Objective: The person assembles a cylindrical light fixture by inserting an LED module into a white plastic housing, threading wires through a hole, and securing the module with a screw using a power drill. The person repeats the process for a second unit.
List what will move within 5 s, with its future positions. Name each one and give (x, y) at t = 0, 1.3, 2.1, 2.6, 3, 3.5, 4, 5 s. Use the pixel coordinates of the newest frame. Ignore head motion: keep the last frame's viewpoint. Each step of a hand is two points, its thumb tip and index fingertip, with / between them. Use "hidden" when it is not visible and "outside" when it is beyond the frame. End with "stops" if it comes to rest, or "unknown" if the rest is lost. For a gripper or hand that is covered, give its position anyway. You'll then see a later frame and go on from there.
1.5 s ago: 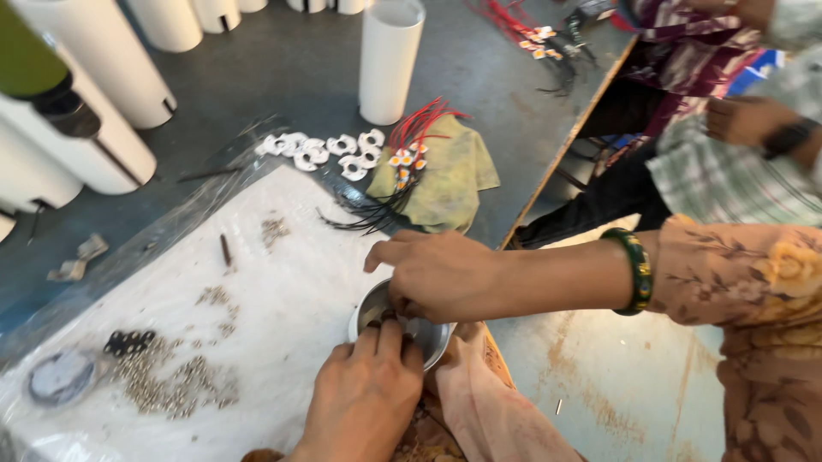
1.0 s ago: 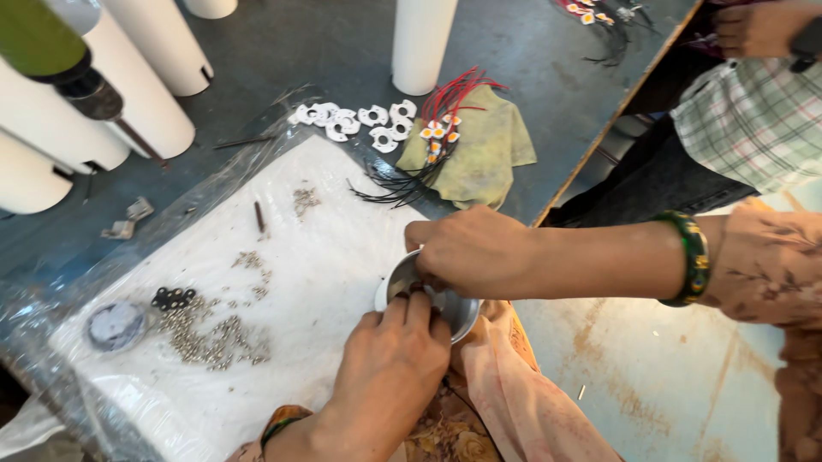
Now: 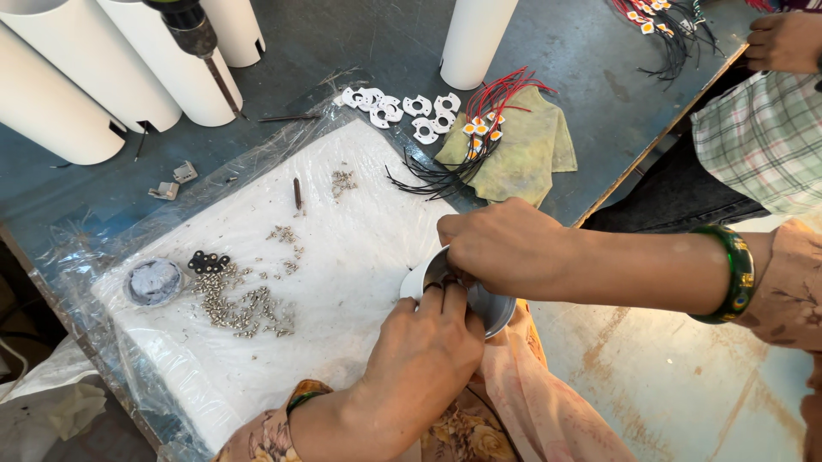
white cylindrical lamp housing: (462, 294) (463, 291) (475, 281) (474, 268) (474, 278) (471, 283) stops
green electric screwdriver: (186, 19) (186, 19) (186, 19) (186, 19) (456, 93) (795, 187) (719, 159) (699, 179)
left hand: (453, 340)/(451, 332) (452, 337)/(450, 330) (461, 326)/(457, 323) (459, 313)/(455, 306) (465, 331)/(458, 324) (452, 334)/(451, 327) (456, 336)/(453, 329) (467, 331)/(459, 328)
right hand: (479, 271)/(476, 265) (476, 271)/(470, 260) (476, 259)/(468, 253) outside unknown

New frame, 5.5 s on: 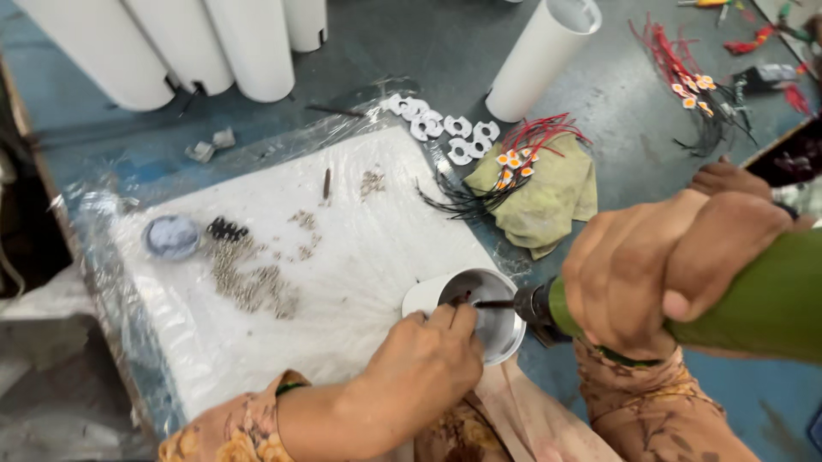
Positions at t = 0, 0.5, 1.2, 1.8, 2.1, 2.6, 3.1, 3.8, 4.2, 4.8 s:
green electric screwdriver: (732, 295) (748, 225) (666, 234) (644, 231) (640, 231) (647, 234) (684, 234) (686, 233) (684, 226) (766, 254)
left hand: (457, 360)/(453, 354) (453, 348)/(453, 343) (260, 311)/(252, 298) (269, 288)/(265, 283) (263, 294)/(258, 292) (268, 307)/(266, 303) (391, 307)/(396, 291) (419, 322)/(424, 323) (425, 327)/(429, 322) (503, 398)/(477, 269)
right hand: (736, 291)/(690, 288) outside/(614, 167) (670, 192)/(652, 176) (691, 243)/(626, 208) (680, 230)/(629, 206) (699, 244)/(635, 209) (750, 251)/(639, 224) (721, 275)/(623, 237) (712, 277)/(618, 240) outside/(738, 214)

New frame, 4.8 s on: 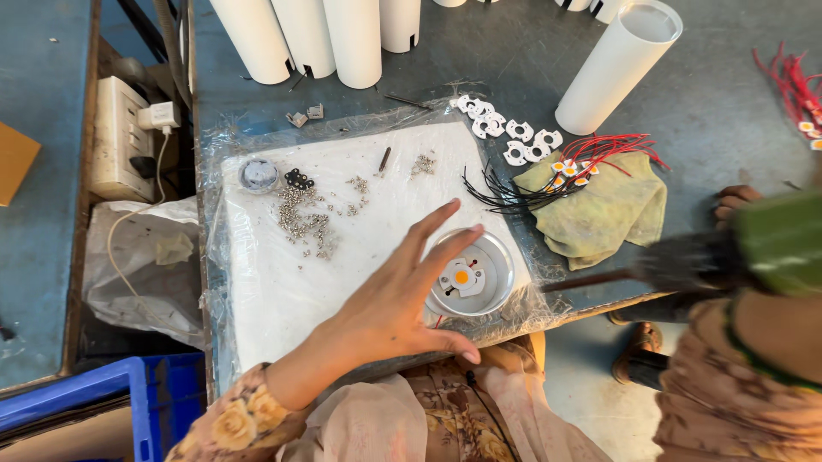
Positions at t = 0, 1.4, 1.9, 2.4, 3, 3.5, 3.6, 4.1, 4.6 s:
white cylindrical lamp housing: (467, 273) (471, 278) (470, 282) (461, 283) (472, 276) (449, 268) (446, 271) (459, 271) (446, 262)
green electric screwdriver: (764, 246) (659, 134) (604, 132) (585, 101) (618, 87) (752, 140) (739, 130) (640, 103) (700, 17)
LED module with white holder: (461, 277) (461, 280) (461, 285) (458, 285) (462, 280) (445, 274) (443, 276) (448, 275) (442, 267)
left hand: (473, 365)/(474, 235) (479, 338)/(469, 235) (477, 334)/(464, 239) (469, 334)/(464, 250) (475, 332)/(469, 232) (421, 318)/(481, 220) (431, 334)/(466, 214) (466, 326)/(454, 242) (424, 310)/(455, 230)
right hand: outside/(773, 223) outside/(573, 184) (673, 237)/(463, 179) (622, 225)/(446, 165) (775, 137)/(508, 148) outside/(689, 94) outside/(669, 100) outside/(563, 114) outside/(630, 10)

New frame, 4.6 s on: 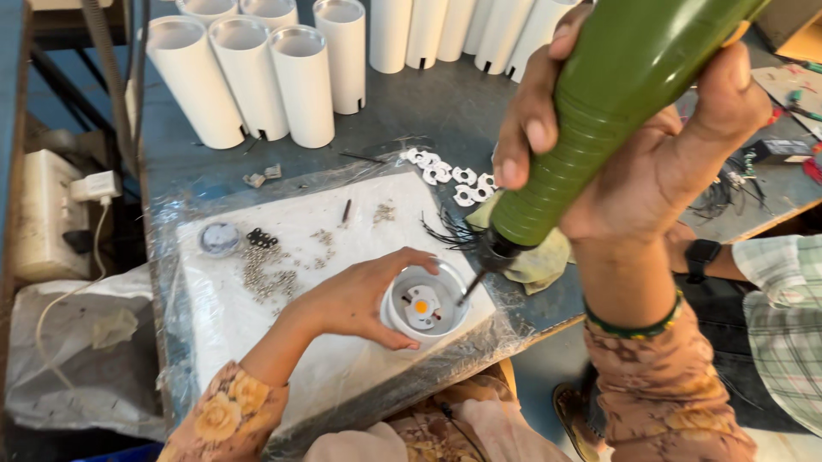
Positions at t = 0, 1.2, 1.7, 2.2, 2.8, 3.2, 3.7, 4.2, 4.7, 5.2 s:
white cylindrical lamp housing: (425, 300) (437, 304) (438, 305) (437, 306) (440, 307) (440, 308) (442, 308) (441, 309) (438, 311) (432, 307)
green electric screwdriver: (604, 103) (573, 149) (568, 158) (538, 151) (553, 158) (550, 158) (543, 155) (544, 157) (520, 116) (577, 139)
left hand: (409, 349)/(428, 270) (446, 355)/(437, 267) (444, 357)/(439, 270) (457, 353)/(426, 248) (454, 354)/(427, 254) (454, 353)/(427, 253) (454, 352)/(427, 255) (453, 352)/(425, 255) (454, 353)/(424, 255) (447, 361)/(418, 262)
right hand: (754, 90)/(556, 95) (711, 163)/(536, 172) (682, 166)/(544, 164) (584, 169)/(490, 188) (657, 187)/(497, 197) (667, 185)/(498, 201) (645, 184)/(492, 193) (663, 187)/(492, 204) (636, 140)/(454, 195) (656, 136)/(546, 162)

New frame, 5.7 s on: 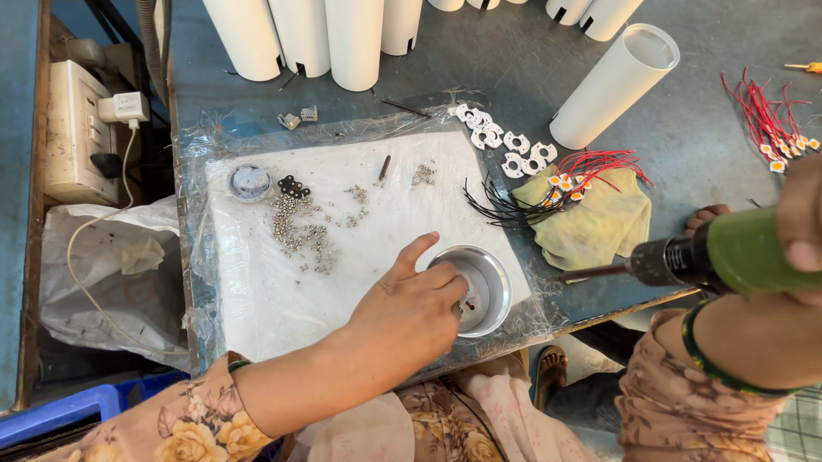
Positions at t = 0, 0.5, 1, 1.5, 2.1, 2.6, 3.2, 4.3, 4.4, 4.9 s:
green electric screwdriver: (751, 252) (741, 271) (719, 216) (681, 188) (678, 179) (661, 149) (668, 173) (647, 192) (650, 184) (648, 182)
left hand: (433, 335)/(432, 325) (429, 321)/(438, 321) (478, 349)/(471, 249) (478, 347)/(470, 261) (481, 347)/(472, 257) (479, 346)/(471, 244) stops
right hand: outside/(778, 262) outside/(750, 284) outside/(699, 183) outside/(674, 163) outside/(657, 151) (808, 184)/(597, 175) (808, 214)/(612, 187) (768, 232)/(603, 195) (784, 236)/(602, 195) (776, 242)/(598, 190)

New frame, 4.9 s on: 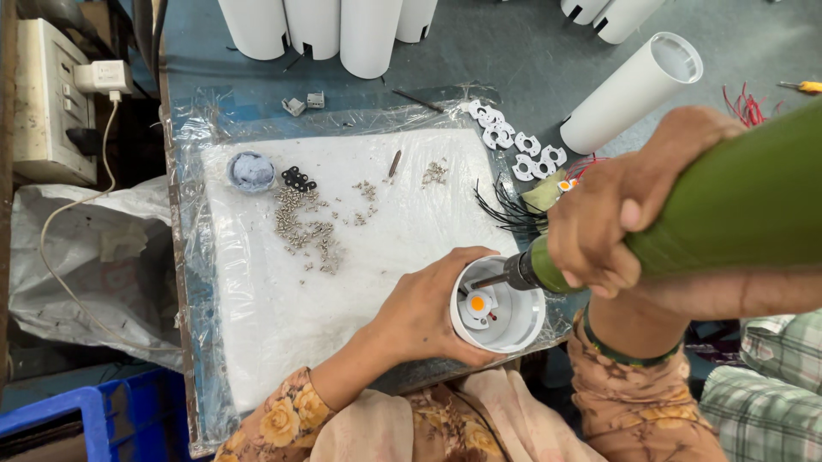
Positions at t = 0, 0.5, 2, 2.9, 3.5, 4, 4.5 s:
green electric screwdriver: (706, 212) (693, 206) (708, 206) (703, 233) (705, 243) (714, 224) (711, 228)
right hand: outside/(648, 214) (811, 240)/(639, 206) outside/(648, 223) (756, 259)/(677, 234) (818, 263)/(666, 241) outside/(680, 219) outside/(684, 220)

